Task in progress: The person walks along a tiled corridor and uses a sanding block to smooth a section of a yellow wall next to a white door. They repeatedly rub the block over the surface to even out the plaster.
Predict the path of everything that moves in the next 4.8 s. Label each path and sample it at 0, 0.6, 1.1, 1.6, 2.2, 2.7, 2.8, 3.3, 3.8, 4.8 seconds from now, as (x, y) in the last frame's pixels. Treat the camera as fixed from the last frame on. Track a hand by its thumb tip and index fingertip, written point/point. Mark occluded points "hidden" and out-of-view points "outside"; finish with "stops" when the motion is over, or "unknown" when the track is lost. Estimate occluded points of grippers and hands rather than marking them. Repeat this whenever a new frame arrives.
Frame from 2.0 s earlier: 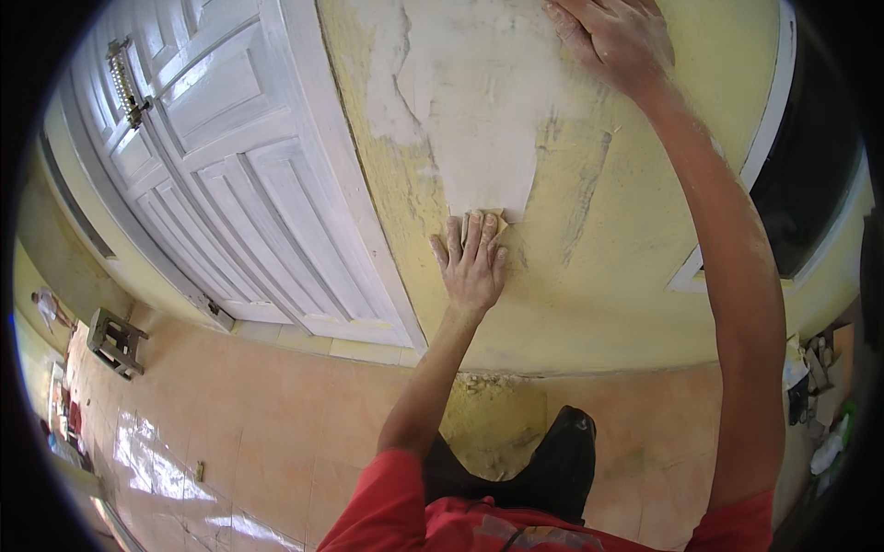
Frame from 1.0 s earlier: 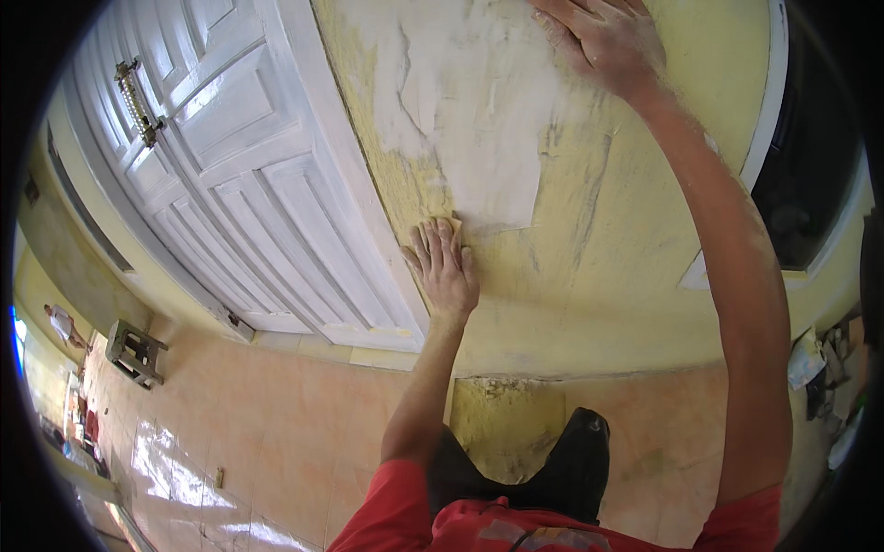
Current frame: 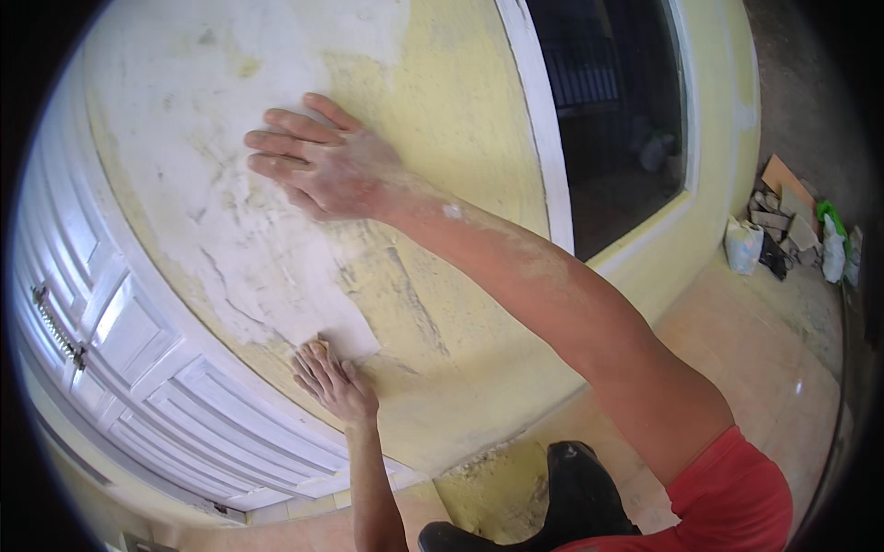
yellow-brown sanding block: (316, 349) (327, 260) (225, 183) (218, 232) (127, 225) (279, 237) (223, 228) (205, 295) (393, 391) (459, 480)
left hand: (333, 360)/(301, 343) (353, 287)/(322, 254) (252, 212)/(216, 175) (253, 256)/(213, 225) (175, 226)/(134, 212) (238, 243)/(198, 217) (253, 252)/(215, 220) (247, 305)/(203, 291) (409, 407)/(392, 386) (443, 485)/(442, 468)
right hand: (282, 177)/(256, 162) (327, 121)/(333, 67) (329, 123)/(328, 74) (330, 124)/(330, 76) (320, 134)/(321, 83) unknown

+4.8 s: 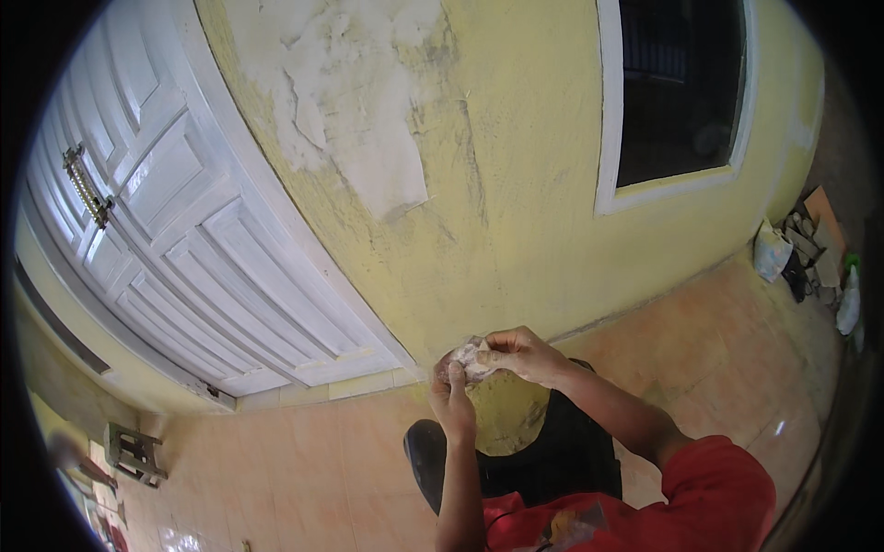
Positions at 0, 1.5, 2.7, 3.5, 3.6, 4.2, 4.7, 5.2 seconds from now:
yellow-brown sanding block: (472, 360) (424, 168) (436, 88) (424, 8) (389, 117) outside outside outside
left hand: (456, 361)/(458, 346) (348, 126)/(320, 93) (341, 130)/(316, 94) (341, 138)/(317, 102) (338, 142)/(313, 108) (340, 139)/(315, 105) (345, 137)/(318, 102) (330, 76)/(293, 40)
right hand: (478, 356)/(472, 358) (429, 181)/(406, 162) (439, 139)/(406, 122) (420, 72)/(393, 42) (412, 118)/(375, 104) (394, 2)/outside outside outside

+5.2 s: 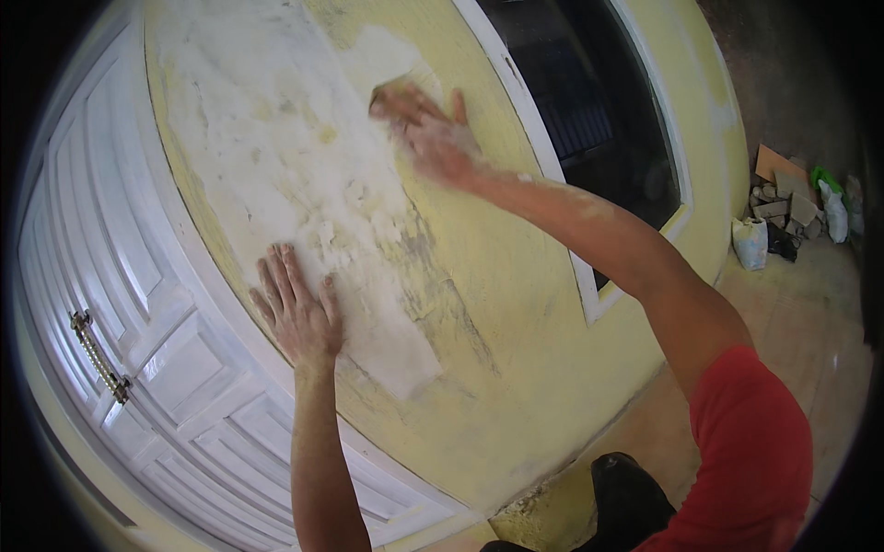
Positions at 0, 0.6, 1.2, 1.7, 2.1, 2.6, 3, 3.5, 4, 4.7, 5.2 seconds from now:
yellow-brown sanding block: (392, 101) (435, 17) outside (342, 107) (375, 192) (428, 37) (380, 37) (306, 66) (311, 30) (344, 69) (434, 43)
right hand: (402, 139)/(380, 120) (421, 35)/(420, 16) (415, 4)/outside (351, 138)/(331, 119) (400, 199)/(369, 184) (409, 77)/(395, 66) (375, 61)/(374, 49) (319, 90)/(294, 79) (310, 54)/(305, 34) (351, 100)/(333, 77) (437, 68)/(418, 47)

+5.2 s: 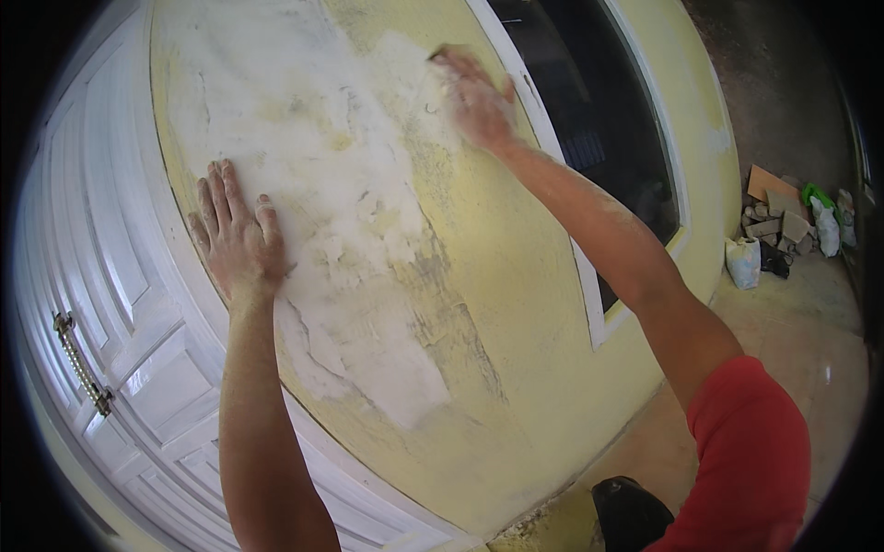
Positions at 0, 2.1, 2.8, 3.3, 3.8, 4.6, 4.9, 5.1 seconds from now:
yellow-brown sanding block: (447, 61) outside (326, 21) outside outside (306, 23) (293, 24) outside
left hand: (256, 200)/(223, 162) (219, 41)/(211, 14) (194, 30)/(186, 11) (202, 19)/(192, 4) (202, 26)/(192, 9) (222, 20)/(215, 0) outside outside
right hand: (449, 87)/(431, 64) (347, 14)/(333, 5) (358, 10)/outside outside outside (332, 25)/(303, 19) (318, 20)/(295, 17) outside

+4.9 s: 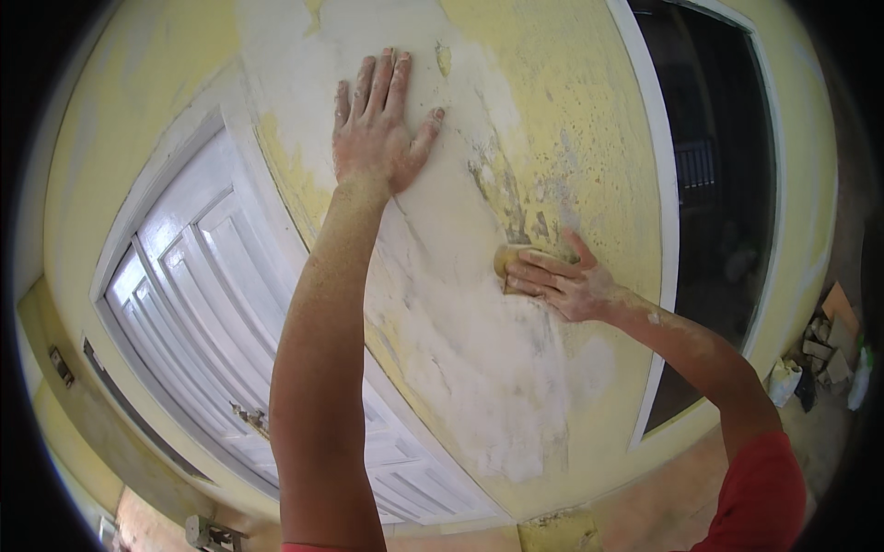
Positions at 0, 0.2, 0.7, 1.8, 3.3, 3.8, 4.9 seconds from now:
yellow-brown sanding block: (515, 268) (614, 97) (507, 271) (539, 442) (548, 385) (547, 345) (518, 420)
left hand: (433, 109)/(405, 54) (430, 54)/(393, 5) (406, 44)/(357, 8) (514, 490)/(524, 469) (487, 477)/(475, 468) (478, 497)/(468, 489) (525, 499)/(509, 496)
right hand: (542, 270)/(517, 257) (583, 171)/(571, 145) (544, 263)/(513, 256) (557, 427)/(538, 432) (543, 405)/(530, 380) (543, 369)/(535, 345) (543, 419)/(513, 425)

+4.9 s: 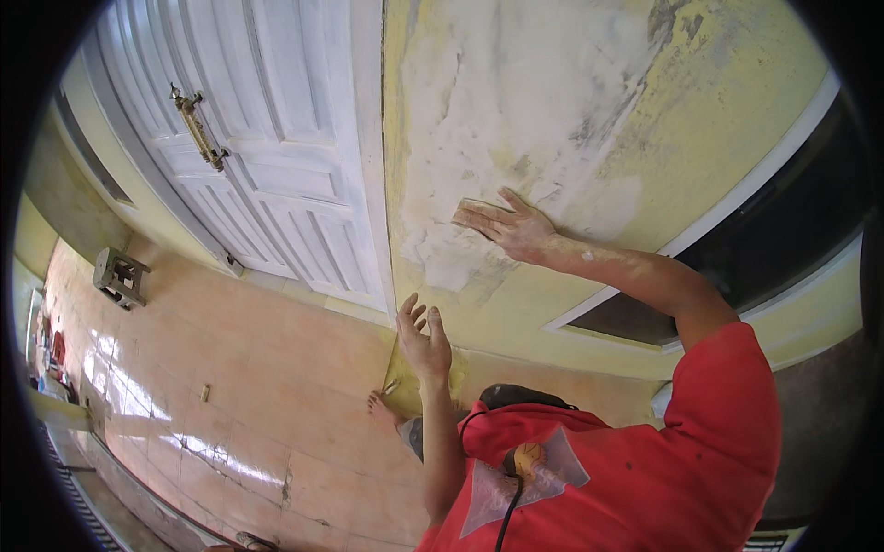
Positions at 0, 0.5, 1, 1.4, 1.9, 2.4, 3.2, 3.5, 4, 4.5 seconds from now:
yellow-brown sanding block: (471, 215) (475, 150) outside hidden hidden hidden hidden hidden hidden outside
left hand: (430, 314)/(413, 300) (408, 316)/(392, 304) (386, 286)/(375, 275) (372, 267)/(362, 256) (366, 259)/(359, 250) (357, 267)/(350, 257) (356, 266)/(350, 257) (349, 272)/(343, 262) (362, 265)/(358, 255) (351, 274)/(345, 262)
right hand: (497, 232)/(463, 217) (493, 193)/(455, 174) (468, 13)/outside unknown

